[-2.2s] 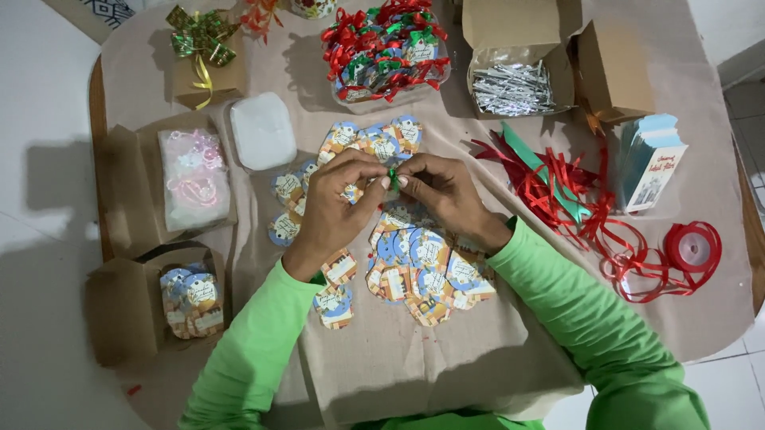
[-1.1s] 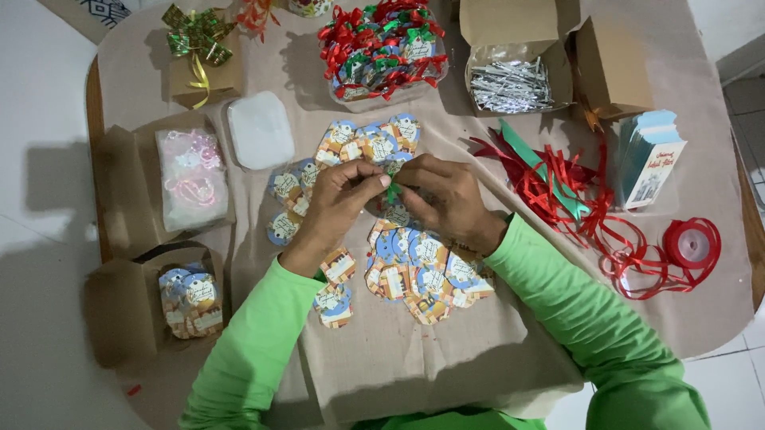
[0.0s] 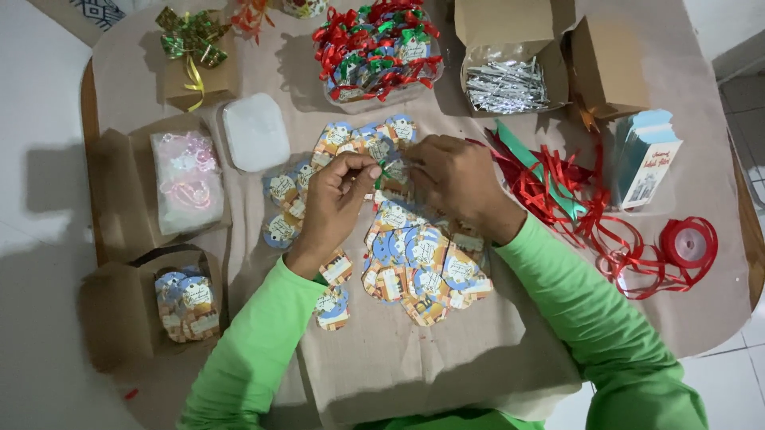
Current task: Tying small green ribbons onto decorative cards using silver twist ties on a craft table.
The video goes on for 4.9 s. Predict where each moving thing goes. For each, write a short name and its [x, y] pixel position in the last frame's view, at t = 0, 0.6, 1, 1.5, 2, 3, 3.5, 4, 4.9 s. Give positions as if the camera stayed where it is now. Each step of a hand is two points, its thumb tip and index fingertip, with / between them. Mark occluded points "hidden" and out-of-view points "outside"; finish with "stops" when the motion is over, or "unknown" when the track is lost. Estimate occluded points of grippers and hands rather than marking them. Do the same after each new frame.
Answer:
blue and orange decorative card: hidden [396, 173] [399, 173] [399, 166] [399, 176] [403, 178] [399, 187] [401, 194] [406, 199]
right hand: [404, 172]/[410, 165] [387, 189]/[405, 158] [393, 190]/[404, 156] [410, 162]/[399, 139] [406, 159]/[401, 147] [408, 159]/[400, 150] [396, 172]/[388, 161] stops

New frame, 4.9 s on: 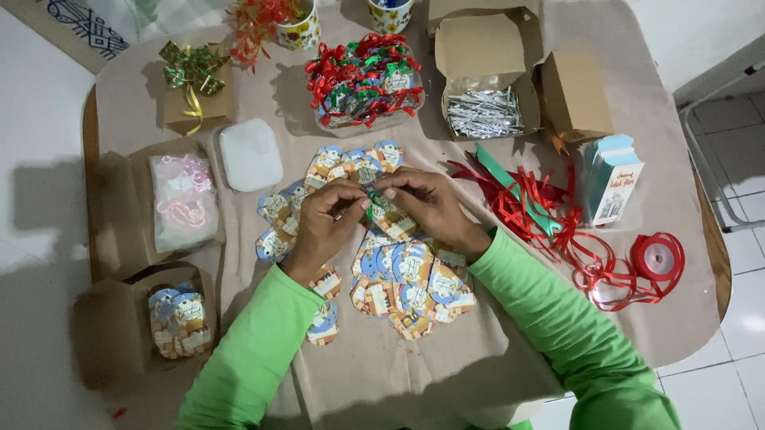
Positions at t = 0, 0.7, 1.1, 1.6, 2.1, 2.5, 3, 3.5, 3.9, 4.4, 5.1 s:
small green ribbon bow: [371, 207] [374, 222] [376, 225] [381, 213] [375, 206] [377, 205] [377, 201] [365, 203] [367, 211] stops
blue and orange decorative card: [390, 217] [376, 244] [380, 247] [384, 240] [374, 235] [375, 234] [377, 231] [356, 233] [352, 239] stops
left hand: [364, 200]/[366, 199] [373, 208]/[372, 215] [376, 215]/[373, 220] [371, 209]/[376, 210] [367, 206]/[367, 204] [367, 200]/[369, 201] [368, 201]/[369, 199] [358, 200]/[363, 203] [362, 208]/[364, 215] [368, 209]/[372, 219] [364, 205]/[373, 214]
right hand: [384, 189]/[373, 185] [382, 220]/[365, 198] [380, 218]/[369, 202] [379, 211]/[373, 202] [376, 208]/[370, 201] [377, 205]/[372, 202] [379, 208]/[381, 205] [374, 212]/[368, 203] [372, 209]/[370, 203] [378, 210]/[369, 204] [372, 219]/[370, 211]

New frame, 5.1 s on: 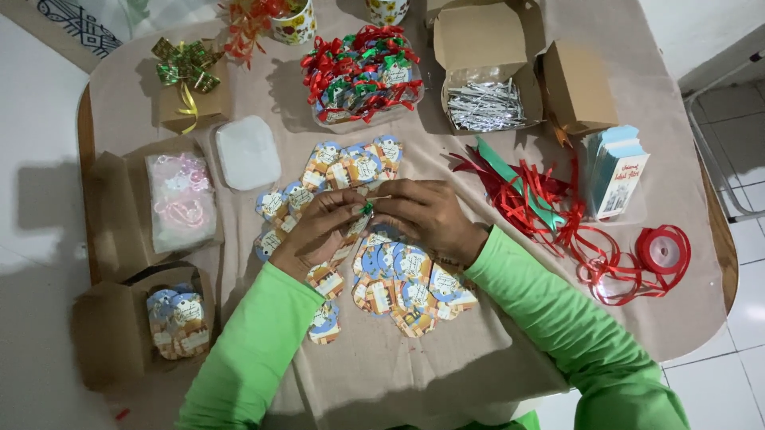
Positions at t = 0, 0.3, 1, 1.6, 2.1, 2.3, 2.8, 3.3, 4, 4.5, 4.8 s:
small green ribbon bow: [368, 209] [370, 211] [373, 206] [386, 220] [390, 225] [384, 218] [374, 211] [385, 217] [384, 202] [386, 200] [388, 207]
blue and orange decorative card: [351, 239] [353, 239] [361, 236] [377, 251] [382, 255] [377, 252] [360, 244] [379, 248] [385, 229] [388, 230] [394, 233]
left hand: [364, 202]/[373, 211] [365, 205]/[372, 211] [367, 204]/[370, 206] [378, 216]/[380, 216] [383, 225]/[386, 220] [377, 215]/[377, 213] [370, 204]/[374, 208] [379, 215]/[382, 214] [372, 202]/[378, 195] [373, 201]/[379, 192] [375, 206]/[378, 199]
right hand: [372, 215]/[370, 208] [372, 214]/[370, 203] [379, 212]/[372, 208] [385, 214]/[387, 227] [392, 219]/[392, 223] [389, 216]/[387, 221] [381, 216]/[378, 211] [382, 212]/[389, 218] [378, 220]/[379, 207] [383, 204]/[383, 202] [383, 209]/[381, 206]

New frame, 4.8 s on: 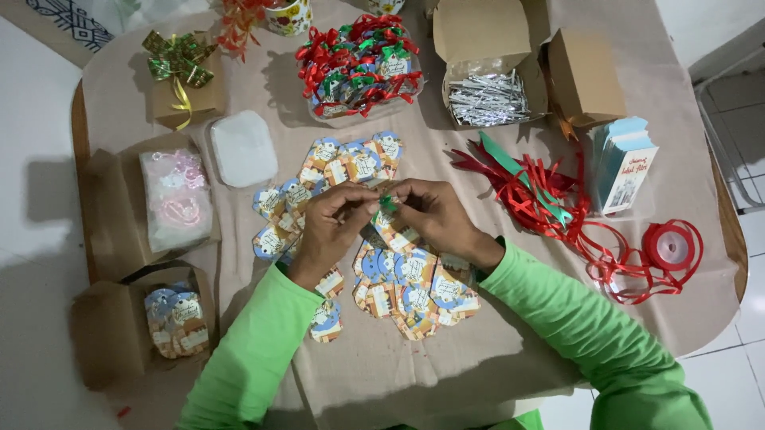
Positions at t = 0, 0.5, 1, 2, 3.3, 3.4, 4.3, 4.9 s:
small green ribbon bow: [387, 204] [384, 203] [399, 169] outside [314, 34] [322, 29] [322, 39] [333, 13]
blue and orange decorative card: [393, 232] [394, 232] [408, 192] [327, 21] [324, 56] [325, 49] [326, 65] [332, 45]
left hand: [374, 204]/[378, 196] [374, 198]/[379, 195] [362, 193]/[370, 175] [369, 194]/[381, 190] stops
right hand: [382, 207]/[380, 204] [382, 210]/[381, 210] [415, 175]/[408, 167] outside [329, 4]/[316, 13] [341, 11]/[323, 12] [339, 30]/[324, 29] [344, 11]/[348, 3]

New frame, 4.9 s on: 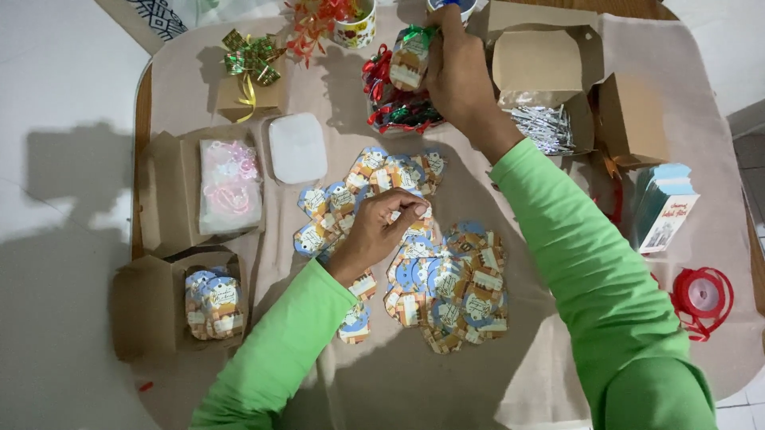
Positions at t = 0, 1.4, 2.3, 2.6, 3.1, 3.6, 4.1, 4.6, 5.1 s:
short red ribbon piece: hidden hidden hidden hidden [506, 221] [421, 209] [423, 203] [416, 200] [411, 204]
left hand: [423, 208]/[429, 205] [424, 211]/[429, 207] [423, 209]/[431, 212] [426, 211]/[432, 215] [433, 219]/[442, 216] [413, 207]/[418, 207] [418, 212]/[417, 208] [415, 210]/[409, 199] [400, 199]/[396, 186]
right hand: [427, 35]/[431, 28] [500, 42]/[497, 43] [542, 231]/[535, 215] [558, 207]/[550, 204] [514, 203]/[514, 189] [430, 178]/[430, 169] [431, 176]/[433, 170] [428, 178]/[429, 174] [428, 185]/[426, 176]

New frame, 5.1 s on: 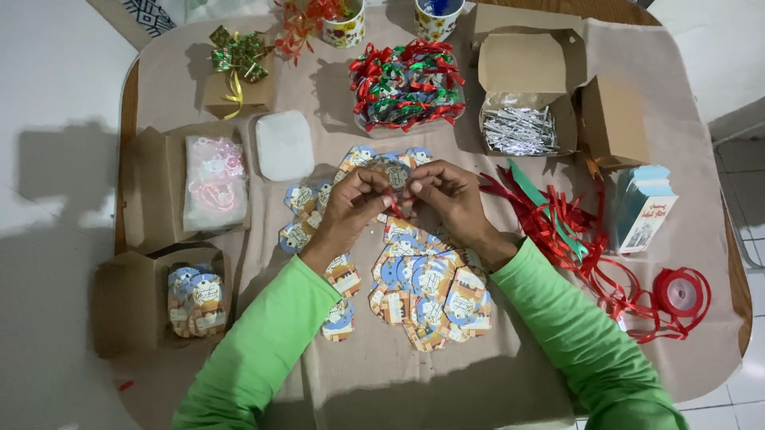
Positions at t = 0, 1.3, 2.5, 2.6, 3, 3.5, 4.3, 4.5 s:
short red ribbon piece: [396, 203] [392, 207] [390, 202] [390, 200] [389, 198] [399, 189] stops
left hand: [385, 197]/[382, 184] [388, 202]/[388, 192] [385, 196]/[382, 190] [386, 196]/[380, 188] [383, 195]/[378, 188] [393, 198]/[394, 186] [394, 196]/[396, 197] [401, 204]/[399, 201]
right hand: [412, 183]/[410, 175] [397, 200]/[397, 198] [390, 220]/[389, 213] [390, 220]/[390, 213] [387, 215]/[390, 209] [400, 200]/[402, 192] [408, 196]/[411, 178] [415, 197]/[420, 181]

